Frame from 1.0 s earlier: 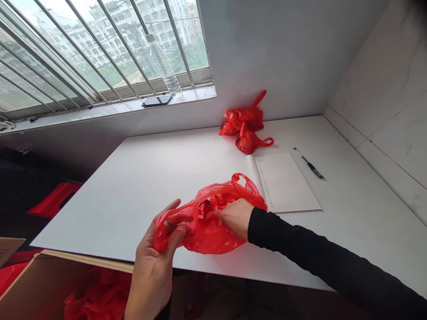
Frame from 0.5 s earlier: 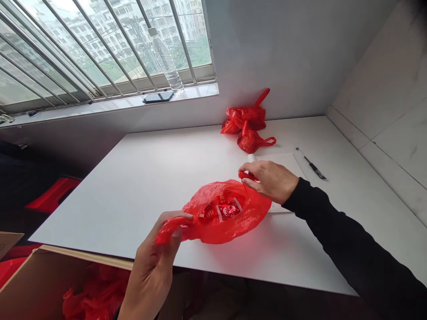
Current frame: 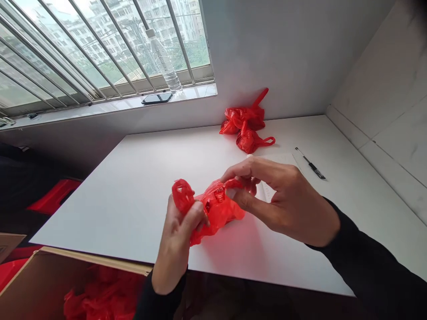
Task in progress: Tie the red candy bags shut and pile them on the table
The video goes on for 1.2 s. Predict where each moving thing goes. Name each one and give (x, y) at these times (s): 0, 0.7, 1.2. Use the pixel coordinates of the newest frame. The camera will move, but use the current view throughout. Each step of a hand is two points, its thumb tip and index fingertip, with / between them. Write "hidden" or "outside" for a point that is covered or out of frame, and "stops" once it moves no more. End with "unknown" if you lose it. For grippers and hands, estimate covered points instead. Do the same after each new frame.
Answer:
left hand: (202, 206)/(199, 198) (195, 190)/(209, 194) (205, 210)/(203, 201)
right hand: (231, 193)/(223, 190) (223, 213)/(217, 209) (217, 190)/(206, 191)

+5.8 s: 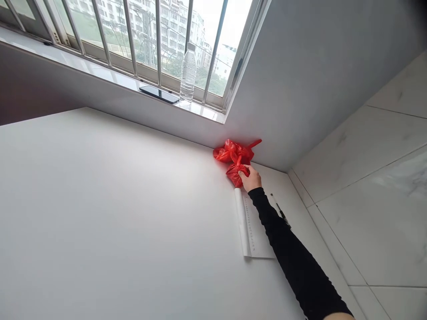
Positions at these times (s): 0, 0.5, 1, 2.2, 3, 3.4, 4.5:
red plastic candy bag: (236, 175) (218, 216) (213, 247) (203, 231) (218, 241) (213, 237) (208, 246)
right hand: (239, 170)/(241, 166) (233, 216)/(225, 209) (224, 243)/(222, 239) (236, 213)/(234, 215) (236, 235)/(224, 228) (224, 236)/(222, 245) (212, 243)/(209, 242)

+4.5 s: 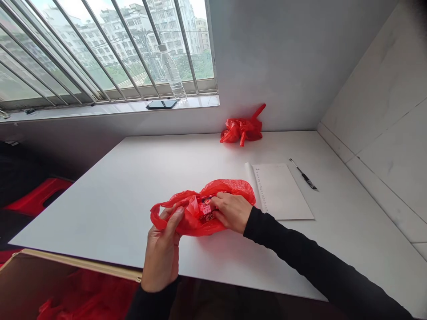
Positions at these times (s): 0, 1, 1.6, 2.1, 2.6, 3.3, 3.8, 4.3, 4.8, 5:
red plastic candy bag: (206, 212) (209, 220) (209, 221) (210, 220) (216, 216) (216, 217) (217, 208) (217, 203) (240, 216) (240, 229)
left hand: (184, 209)/(186, 202) (183, 219)/(186, 219) (184, 220)/(187, 215) (184, 222)/(181, 206) (200, 229)/(188, 199) (174, 187)/(184, 193) (184, 178)/(192, 192) (172, 177)/(180, 186) (253, 212)/(248, 191) (245, 202)/(242, 217)
right hand: (216, 210)/(215, 210) (218, 234)/(218, 224) (222, 231)/(214, 227) (231, 208)/(230, 211) (254, 193)/(247, 182) (247, 170)/(240, 167) (247, 171)/(234, 169) (261, 154)/(255, 155) (233, 195)/(225, 196) (235, 187)/(225, 182)

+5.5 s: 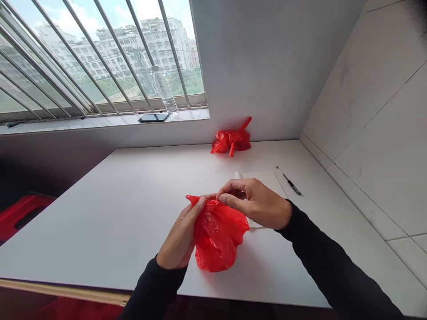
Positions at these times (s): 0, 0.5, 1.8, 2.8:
red plastic candy bag: (217, 236) (213, 240) (212, 238) (201, 231)
left hand: (209, 196)/(221, 198) (208, 199)/(210, 217) (200, 214)/(211, 199) (226, 236)/(221, 214)
right hand: (221, 199)/(217, 204) (218, 213)/(209, 208) (207, 203)/(204, 205) (212, 207)/(217, 209)

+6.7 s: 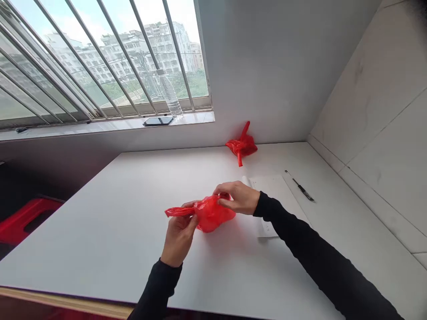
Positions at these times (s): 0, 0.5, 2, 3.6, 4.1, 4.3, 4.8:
red plastic candy bag: (212, 213) (220, 223) (229, 220) (228, 221) (220, 227) stops
left hand: (201, 211)/(201, 204) (206, 226)/(200, 208) (200, 216)/(196, 211) (192, 233)/(191, 216) (190, 228)/(194, 215) (188, 229)/(188, 210) (202, 232)/(189, 210)
right hand: (221, 200)/(214, 198) (222, 207)/(221, 207) (238, 182)/(244, 182) (233, 217)/(230, 214) (215, 221)/(223, 211) (218, 218)/(226, 213) (234, 217)/(228, 211)

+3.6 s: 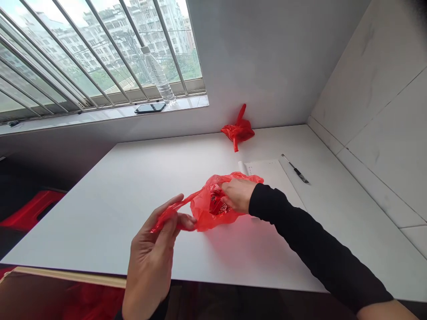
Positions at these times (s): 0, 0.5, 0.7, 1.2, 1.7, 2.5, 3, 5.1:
red plastic candy bag: (217, 203) (210, 208) (208, 208) (210, 208) (209, 209) stops
left hand: (178, 214)/(180, 199) (176, 209)/(183, 198) (174, 210)/(177, 194) (188, 213)/(178, 194) (188, 215)/(178, 195) (189, 216)/(177, 196) stops
right hand: (225, 200)/(222, 198) (208, 205)/(217, 195) (211, 202)/(219, 197) (227, 200)/(222, 195) (230, 201)/(226, 200) (224, 211)/(219, 209) (219, 214)/(211, 210) unknown

